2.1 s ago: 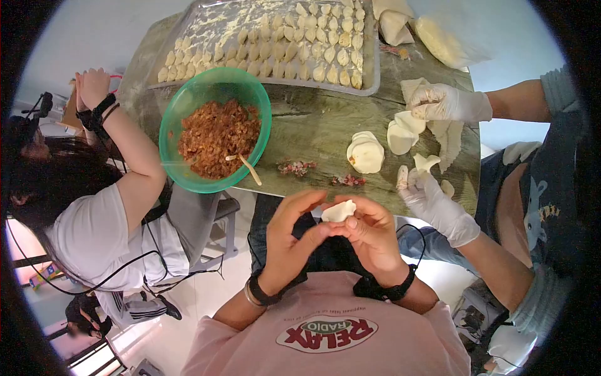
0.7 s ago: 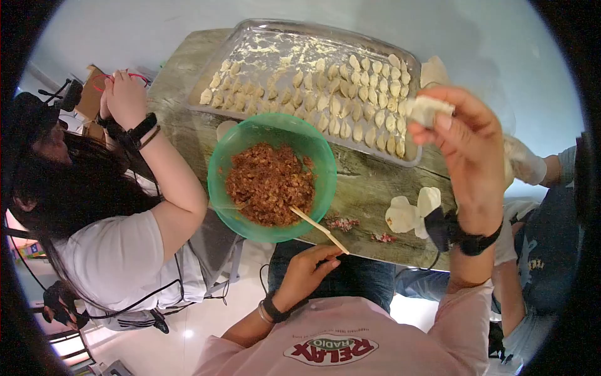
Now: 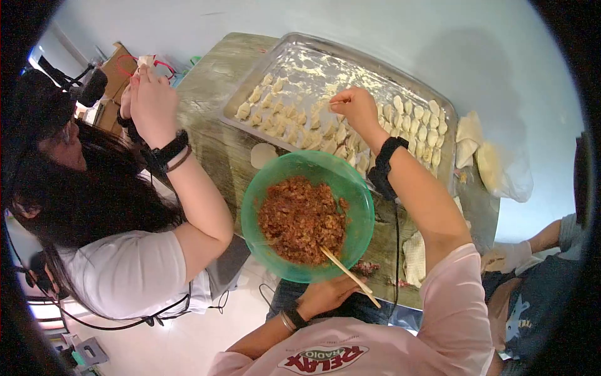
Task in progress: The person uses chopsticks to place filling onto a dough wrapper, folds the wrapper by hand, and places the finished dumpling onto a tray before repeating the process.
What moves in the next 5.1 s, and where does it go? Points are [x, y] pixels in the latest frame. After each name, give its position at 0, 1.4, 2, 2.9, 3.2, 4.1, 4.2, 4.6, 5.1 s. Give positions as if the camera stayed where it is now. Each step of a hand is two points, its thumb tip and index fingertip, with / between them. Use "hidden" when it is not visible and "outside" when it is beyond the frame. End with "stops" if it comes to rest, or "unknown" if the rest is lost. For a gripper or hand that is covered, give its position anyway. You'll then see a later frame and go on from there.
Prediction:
dumpling wrapper with a filling stain: [418, 267] [418, 267] [418, 267] [418, 267] [418, 267] [414, 274] [413, 275] [413, 275] [417, 280]
cream waffle cloth: [415, 258] [415, 258] [415, 258] [456, 244] stops
left hand: [355, 290]/[363, 278] [354, 293]/[365, 277] [355, 282]/[361, 272] [407, 282]/[414, 267] [410, 262]/[415, 254] [409, 268]/[409, 258] [411, 270]/[411, 261] [412, 270]/[412, 258] [415, 279]/[417, 271]
right hand: [333, 107]/[334, 103] [335, 106]/[328, 109] [406, 223]/[401, 212] [467, 265]/[466, 260] [465, 270]/[467, 263] [420, 276]/[421, 271] [419, 277]/[421, 271] [420, 278]/[423, 270] [424, 285]/[431, 269]

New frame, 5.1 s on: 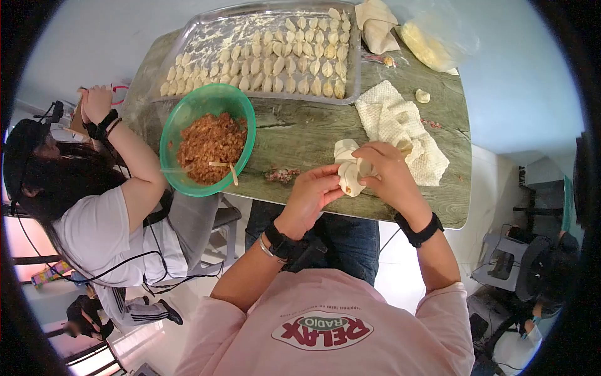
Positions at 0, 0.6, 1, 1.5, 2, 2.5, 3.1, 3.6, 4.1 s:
dumpling wrapper with a filling stain: [350, 178] [329, 176] [319, 177] [328, 194] [319, 193] [312, 196] [309, 197] [311, 194] [299, 197]
spare round dough wrappers: hidden hidden [325, 174] [334, 188] [342, 180] [326, 193] [353, 172] [345, 173] [348, 166]
left hand: [339, 173]/[346, 166] [320, 173]/[318, 172] [297, 169]/[305, 169] [310, 183]/[323, 179] [303, 186]/[316, 183] [300, 188]/[314, 184] [286, 186]/[310, 181] [291, 184]/[315, 179] [277, 188]/[298, 182]
right hand: [365, 183]/[358, 158] [372, 183]/[373, 162] [338, 176]/[336, 159] [339, 187]/[339, 178] [352, 176]/[352, 173] [335, 210]/[331, 199] [360, 165]/[359, 159] [354, 162]/[348, 153] [351, 158]/[349, 151]

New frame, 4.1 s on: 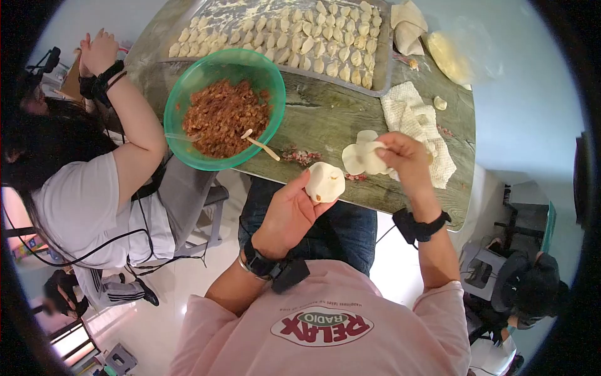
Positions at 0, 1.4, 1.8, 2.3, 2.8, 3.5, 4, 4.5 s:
dumpling wrapper with a filling stain: [325, 182] [306, 192] [297, 196] [255, 199] [245, 185] [255, 185] [231, 180] [227, 179]
cream waffle cloth: [418, 129] [389, 139] [284, 150] stops
pair of wooden chopsticks: [259, 144] [259, 144] [259, 144] [259, 116] [314, 147] [323, 161] [293, 105] [287, 102]
left hand: [303, 170]/[324, 166] [289, 183]/[305, 176] [275, 185]/[297, 178] [233, 194]/[255, 182] [214, 181]/[246, 166] [227, 184]/[254, 165] [203, 181]/[232, 162] unknown
right hand: [379, 150]/[376, 142] [398, 150]/[392, 138] [303, 169]/[293, 128] [234, 126]/[238, 121] [329, 107]/[317, 122] [337, 131]/[324, 142] [310, 71]/[294, 86] [275, 85]/[274, 96]

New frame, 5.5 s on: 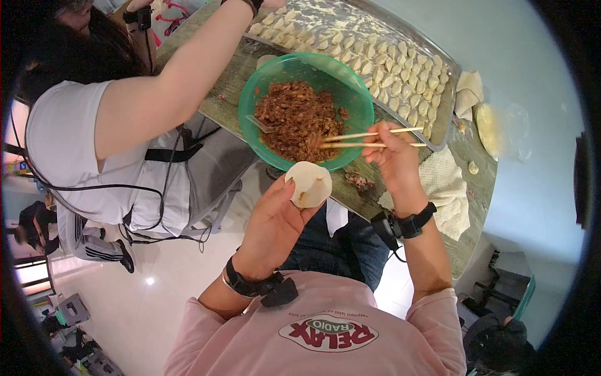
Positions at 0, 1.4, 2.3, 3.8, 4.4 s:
dumpling wrapper with a filling stain: [308, 184] [333, 182] [354, 214] [349, 207] [372, 223]
pair of wooden chopsticks: [373, 140] [402, 173] [410, 197] [362, 155] [362, 155]
left hand: [286, 179]/[308, 167] [307, 166]/[338, 161] [340, 200]/[362, 193] [329, 198]/[352, 185] [372, 245]/[381, 207]
right hand: [386, 122]/[374, 128] [424, 153]/[409, 160] [434, 178]/[420, 186] [377, 216]/[385, 201] [382, 234]/[388, 225]

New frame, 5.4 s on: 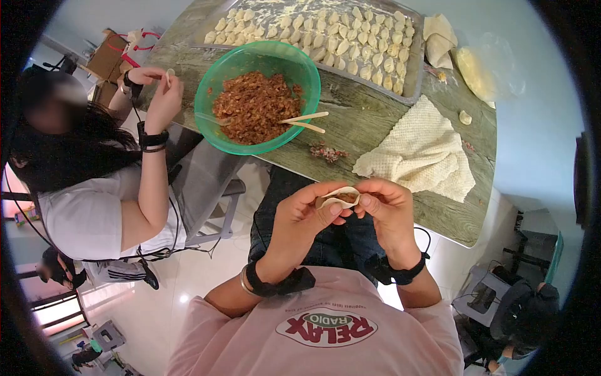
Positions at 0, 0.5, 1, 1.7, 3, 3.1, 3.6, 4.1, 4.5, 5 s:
dumpling wrapper with a filling stain: [340, 197] [340, 200] [338, 202] [346, 203] [348, 213] [348, 213] [348, 213] [343, 211] [340, 209] [327, 195]
left hand: [340, 206]/[342, 183] [340, 208]/[341, 188] [343, 212]/[342, 191] [347, 214]/[346, 190] [342, 212]/[339, 204] [343, 214]/[340, 206] [343, 211]/[341, 202] [347, 225]/[348, 173] [326, 188]/[352, 178] [320, 178]/[344, 183]
right hand: [360, 196]/[356, 187] [361, 201]/[359, 197] [356, 201]/[356, 195] [363, 196]/[362, 191] [357, 210]/[357, 204] [355, 212]/[354, 205] [352, 210]/[354, 202] [363, 199]/[355, 198] [352, 204]/[348, 194] [357, 186]/[357, 173]

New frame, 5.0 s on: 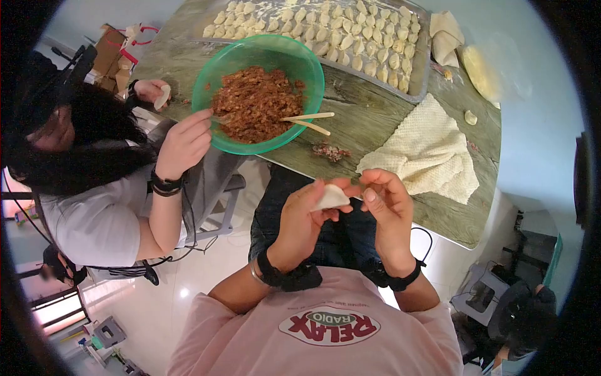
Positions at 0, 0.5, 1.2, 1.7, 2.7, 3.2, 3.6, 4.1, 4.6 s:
dumpling wrapper with a filling stain: [331, 197] [345, 205] [350, 214] [362, 193] hidden outside [401, 4] [390, 6] [387, 6]
left hand: [323, 180]/[348, 185] [332, 181]/[358, 190] [344, 184]/[369, 198] [379, 209]/[379, 172] [349, 189]/[356, 160] [345, 174]/[348, 154] [343, 171]/[344, 152] stops
right hand: [362, 190]/[362, 175] [355, 180]/[326, 186] [358, 189]/[340, 185] [398, 184]/[366, 166] unknown

